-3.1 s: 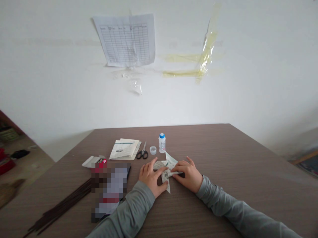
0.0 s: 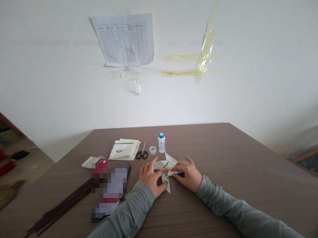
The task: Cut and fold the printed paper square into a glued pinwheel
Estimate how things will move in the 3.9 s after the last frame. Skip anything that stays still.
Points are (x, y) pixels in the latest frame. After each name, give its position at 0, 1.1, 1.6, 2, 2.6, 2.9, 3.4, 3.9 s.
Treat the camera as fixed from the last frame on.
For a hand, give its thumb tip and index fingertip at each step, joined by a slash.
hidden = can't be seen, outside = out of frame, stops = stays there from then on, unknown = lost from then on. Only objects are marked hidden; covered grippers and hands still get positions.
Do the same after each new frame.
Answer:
left hand: (161, 182)/(166, 171) (161, 181)/(164, 170) (158, 181)/(164, 171) (157, 179)/(164, 166) (155, 174)/(159, 163) (154, 174)/(159, 163) (156, 172)/(159, 163) (160, 177)/(165, 165)
right hand: (171, 175)/(168, 174) (173, 174)/(169, 173) (177, 167)/(171, 166) (178, 169)/(171, 169) (178, 170)/(174, 172) (178, 171)/(173, 172) (177, 172)/(173, 173) (176, 171)/(171, 173)

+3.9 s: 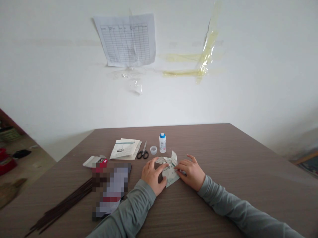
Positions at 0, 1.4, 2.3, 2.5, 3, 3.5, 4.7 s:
right hand: (177, 170)/(172, 172) (176, 168)/(170, 167) (176, 168)/(169, 166) (176, 168)/(169, 167) (176, 168)/(169, 166) (177, 169)/(168, 166) (168, 150)/(160, 147)

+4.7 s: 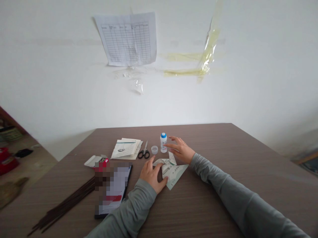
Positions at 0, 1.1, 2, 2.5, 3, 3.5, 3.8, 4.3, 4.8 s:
white glue bottle with blue top: (163, 143) (180, 145) (185, 147) (184, 148) (176, 154) (176, 154) (174, 155) stops
right hand: (169, 149)/(162, 146) (184, 150)/(173, 146) (189, 148)/(177, 146) (179, 151)/(179, 148) (169, 157)/(175, 159) (168, 157)/(175, 159) (168, 158)/(176, 161) (168, 163)/(172, 161) (169, 162)/(172, 160)

